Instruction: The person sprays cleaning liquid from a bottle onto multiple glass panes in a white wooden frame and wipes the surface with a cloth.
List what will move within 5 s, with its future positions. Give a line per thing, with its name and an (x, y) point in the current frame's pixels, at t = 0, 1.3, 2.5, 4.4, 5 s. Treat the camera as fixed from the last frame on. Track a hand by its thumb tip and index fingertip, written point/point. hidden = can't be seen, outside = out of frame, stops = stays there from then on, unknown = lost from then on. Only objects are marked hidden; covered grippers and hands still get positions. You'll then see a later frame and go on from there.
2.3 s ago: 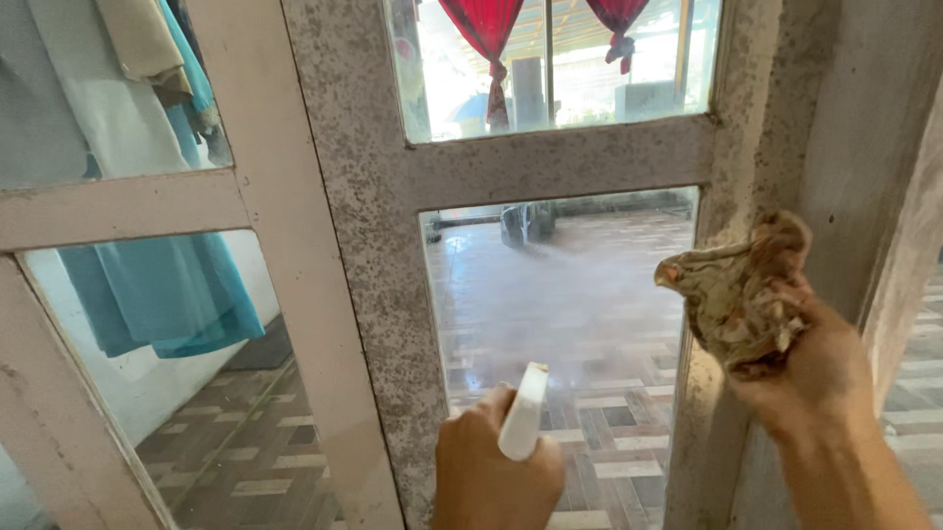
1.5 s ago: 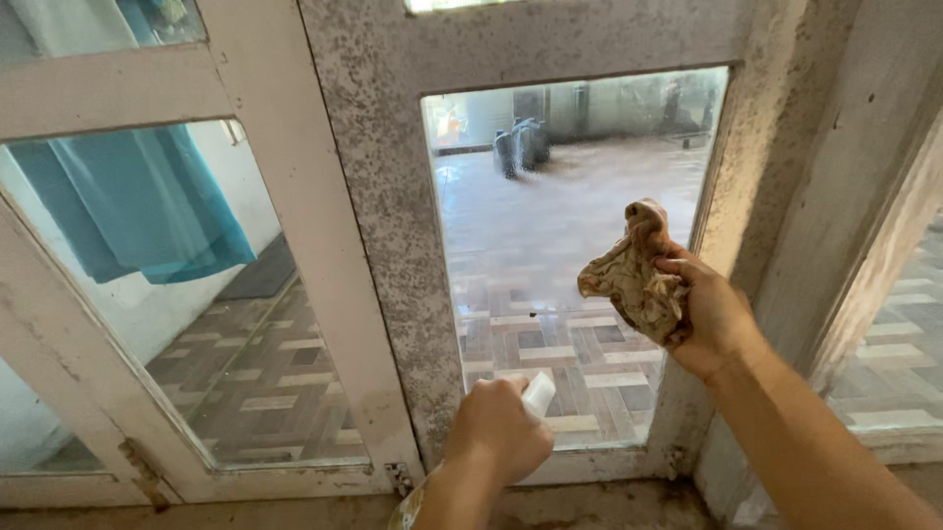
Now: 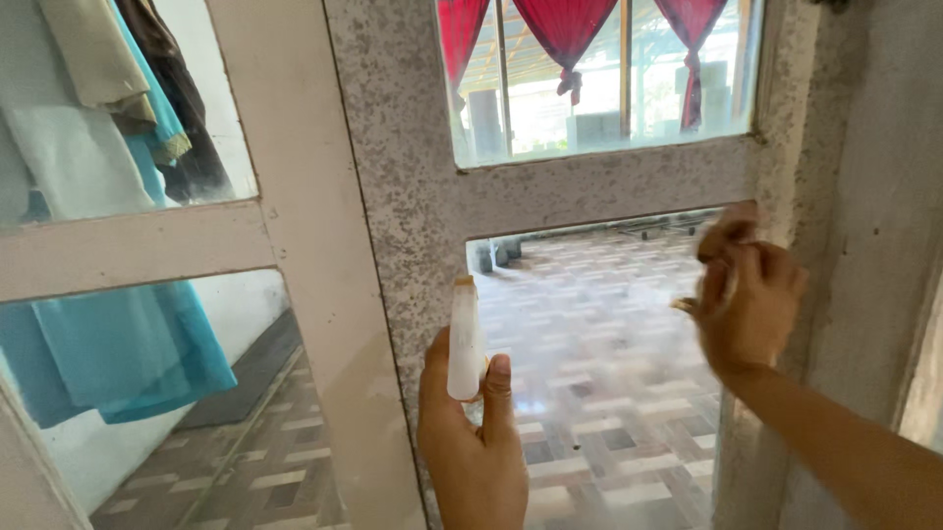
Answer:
clear spray bottle with white nozzle: (466, 365) (503, 349) (607, 361) (500, 349) (488, 377)
crumpled tan cleaning cloth: (725, 243) hidden (634, 291) (600, 253) (491, 269)
left hand: (501, 355)/(468, 327) (534, 351)/(491, 316) (637, 360)/(587, 325) (533, 343)/(485, 316) (520, 381)/(468, 345)
right hand: (713, 259)/(724, 256) (549, 477)/(528, 457) (646, 338)/(632, 290) (613, 252)/(610, 251) (516, 316)/(496, 285)

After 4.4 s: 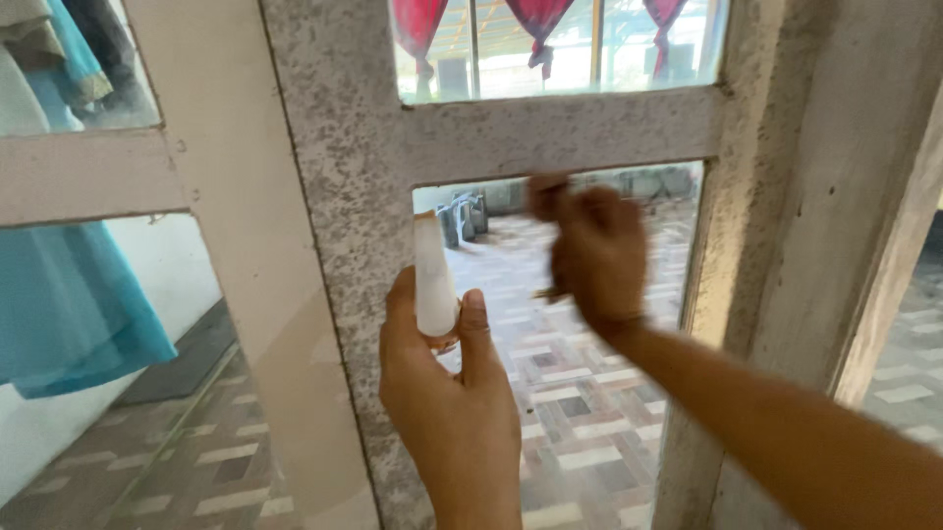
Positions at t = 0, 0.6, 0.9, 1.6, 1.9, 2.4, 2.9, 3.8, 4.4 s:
clear spray bottle with white nozzle: (436, 300) (426, 333) (457, 369) (501, 366) (526, 354) (533, 373) (527, 358) (473, 391) (470, 398)
crumpled tan cleaning cloth: (553, 206) (438, 223) (481, 248) (570, 300) (573, 423) (653, 316) (649, 294) (534, 423) (529, 467)
left hand: (471, 293)/(422, 266) (459, 337)/(407, 300) (484, 370)/(439, 337) (540, 363)/(506, 333) (564, 355)/(524, 323) (575, 372)/(538, 338) (565, 365)/(532, 335) (511, 398)/(480, 366) (504, 409)/(480, 385)
right hand: (565, 205)/(563, 205) (465, 274)/(442, 239) (473, 442)/(472, 400) (589, 328)/(569, 314) (573, 427)/(562, 419) (645, 338)/(653, 309) (652, 322)/(645, 295) (557, 447)/(542, 408) (557, 483)/(526, 454)

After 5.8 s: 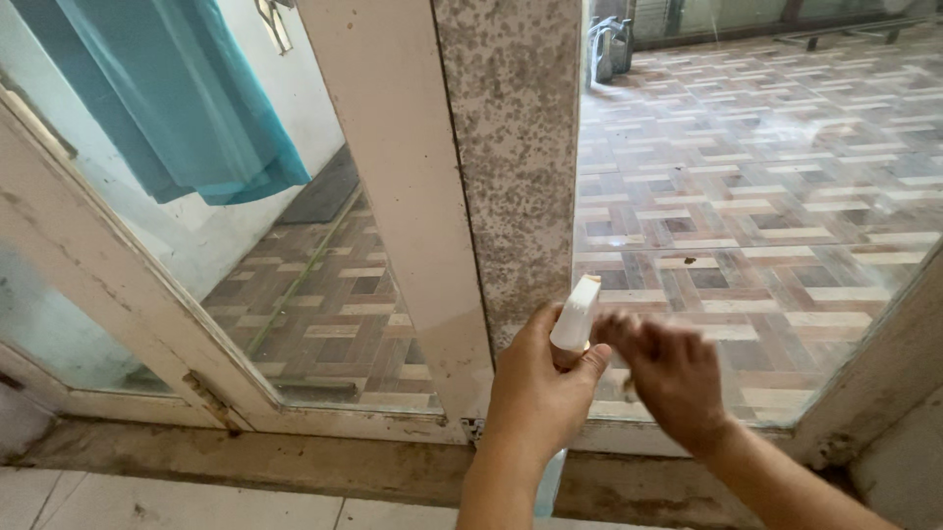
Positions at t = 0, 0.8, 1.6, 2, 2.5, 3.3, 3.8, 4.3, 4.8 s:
clear spray bottle with white nozzle: (570, 333) (607, 326) (687, 329) (755, 311) (755, 332) (681, 248) (581, 224) (568, 186) (720, 165)
crumpled tan cleaning cloth: (619, 333) (660, 299) (720, 383) (848, 193) (750, 414) (685, 336) (648, 91) outside (769, 231)
left hand: (607, 347)/(575, 318) (646, 346)/(612, 308) (732, 352)/(691, 312) (804, 336)/(751, 291) (801, 359)/(753, 315) (753, 261)/(693, 218) (652, 232)/(609, 194) (646, 198)/(596, 157) (826, 173)/(746, 138)
right hand: (625, 354)/(616, 322) (674, 303)/(669, 280) (729, 413)/(694, 380) (834, 224)/(832, 198) (783, 444)/(739, 413) (672, 352)/(656, 342) (660, 189)/(625, 144) (820, 29)/outside (772, 300)/(716, 247)

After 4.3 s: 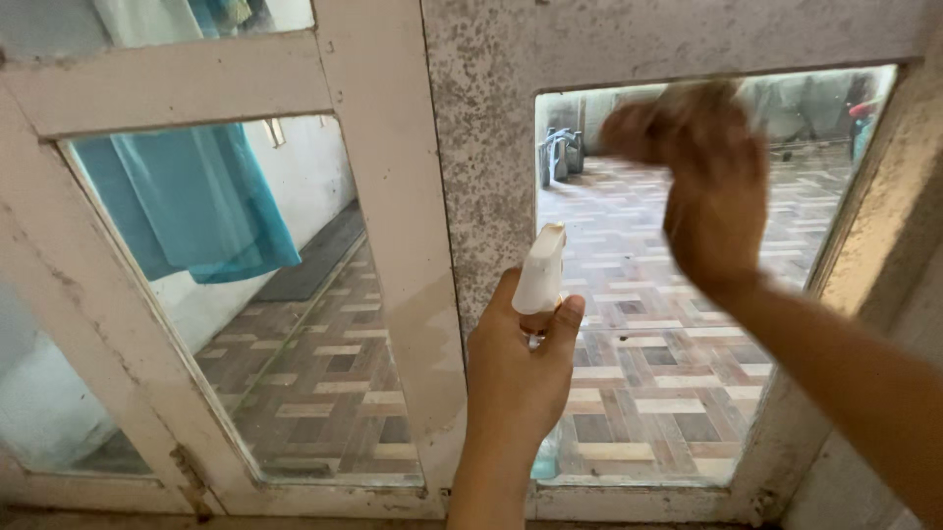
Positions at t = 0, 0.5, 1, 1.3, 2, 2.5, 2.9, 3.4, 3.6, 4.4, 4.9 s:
clear spray bottle with white nozzle: (536, 290) (618, 285) (620, 204) (603, 200) (638, 236) (666, 274) (657, 281) (629, 290) (622, 302) (540, 267) (568, 282)
crumpled tan cleaning cloth: (666, 125) (683, 314) (679, 90) (869, 68) (894, 90) (769, 312) (807, 201) (681, 378) (765, 317) (877, 80) (841, 406)
left hand: (581, 301)/(552, 272) (665, 294)/(633, 269) (686, 195)/(627, 173) (672, 197)/(617, 176) (700, 241)/(651, 207) (723, 279)/(679, 244) (715, 288)/(672, 256) (676, 290)/(622, 265) (668, 317)/(633, 270) (582, 279)/(541, 244) (613, 282)/(570, 254)
right hand: (686, 194)/(651, 150) (686, 366)/(643, 325) (648, 198)/(643, 134) (691, 193)/(716, 133) (796, 179)/(830, 112) (703, 363)/(726, 321) (747, 274)/(736, 204) (675, 424)/(644, 402) (732, 359)/(723, 327) (780, 187)/(772, 170) (729, 160)/(730, 182)

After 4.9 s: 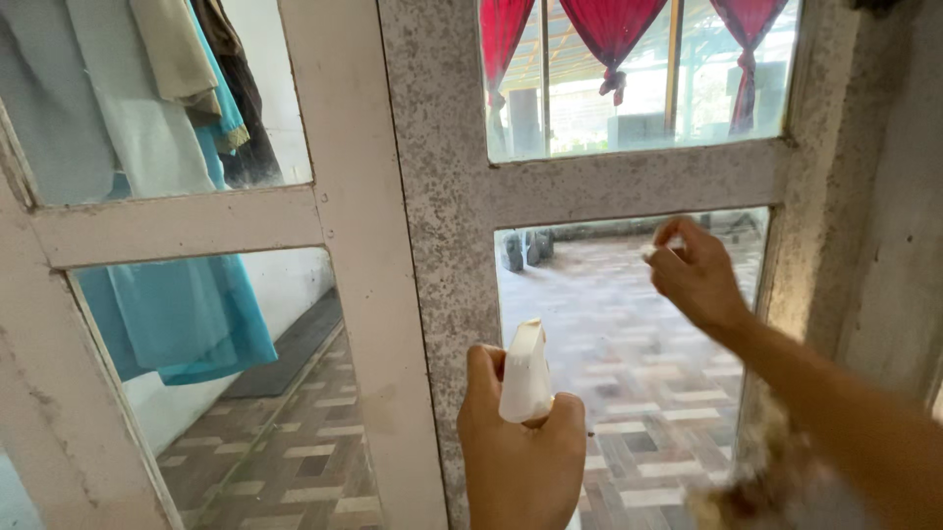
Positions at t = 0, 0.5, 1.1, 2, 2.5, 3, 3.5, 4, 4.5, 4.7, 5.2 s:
clear spray bottle with white nozzle: (525, 390) (719, 522) outside (640, 493) (573, 419) (567, 339) (511, 318) (474, 337) (493, 333) (523, 340) (563, 327)
crumpled tan cleaning cloth: (751, 493) outside outside (728, 522) (788, 387) (722, 232) (704, 214) (516, 255) (544, 264) (600, 278) (661, 230)
left hand: (562, 390)/(525, 366) (740, 529)/(713, 506) outside (680, 502)/(677, 478) (619, 408)/(581, 400) (607, 332)/(554, 307) (549, 306)/(529, 273) (504, 336)/(487, 309) (525, 336)/(512, 322) (555, 342)/(540, 331) (597, 330)/(567, 331)
right hand: (659, 264)/(663, 281) outside/(708, 520) outside outside (841, 356)/(736, 344) (620, 256)/(641, 230) (521, 304)/(526, 256) (511, 327)/(500, 285) (581, 308)/(559, 290) (610, 320)/(593, 296) (685, 283)/(643, 246)

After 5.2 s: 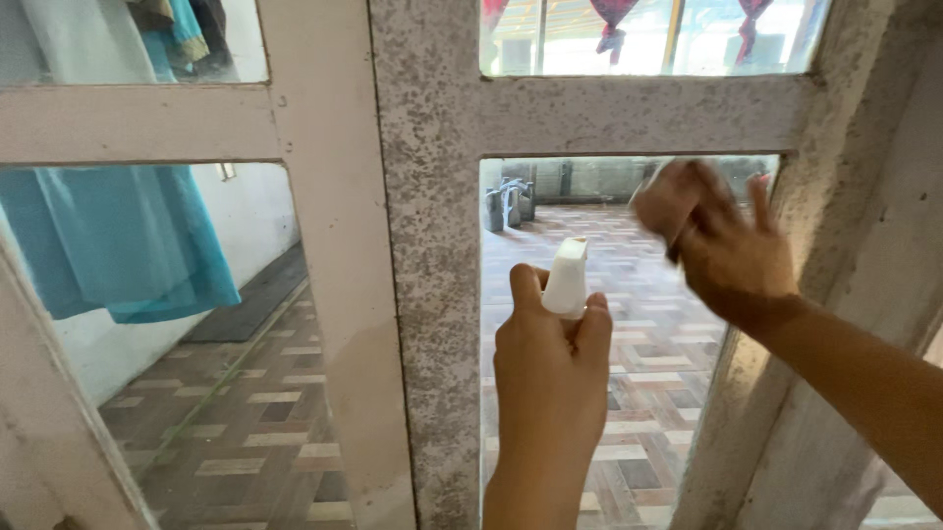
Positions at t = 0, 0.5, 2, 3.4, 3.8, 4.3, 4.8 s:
clear spray bottle with white nozzle: (563, 294) (611, 302) (469, 282) (614, 315) (620, 335) (510, 421) (489, 446)
crumpled tan cleaning cloth: (673, 199) (670, 376) (516, 182) (669, 299) (686, 352) (637, 314) (528, 464)
left hand: (598, 299)/(566, 298) (642, 311)/(607, 299) (504, 280)/(477, 272) (652, 321)/(621, 309) (653, 347)/(629, 329) (542, 432)/(520, 412) (516, 452)/(490, 442)
right hand: (679, 258)/(642, 218) (664, 412)/(641, 361) (504, 244)/(511, 193) (669, 348)/(652, 297) (669, 393)/(677, 345) (617, 352)/(618, 317) (526, 486)/(504, 455)

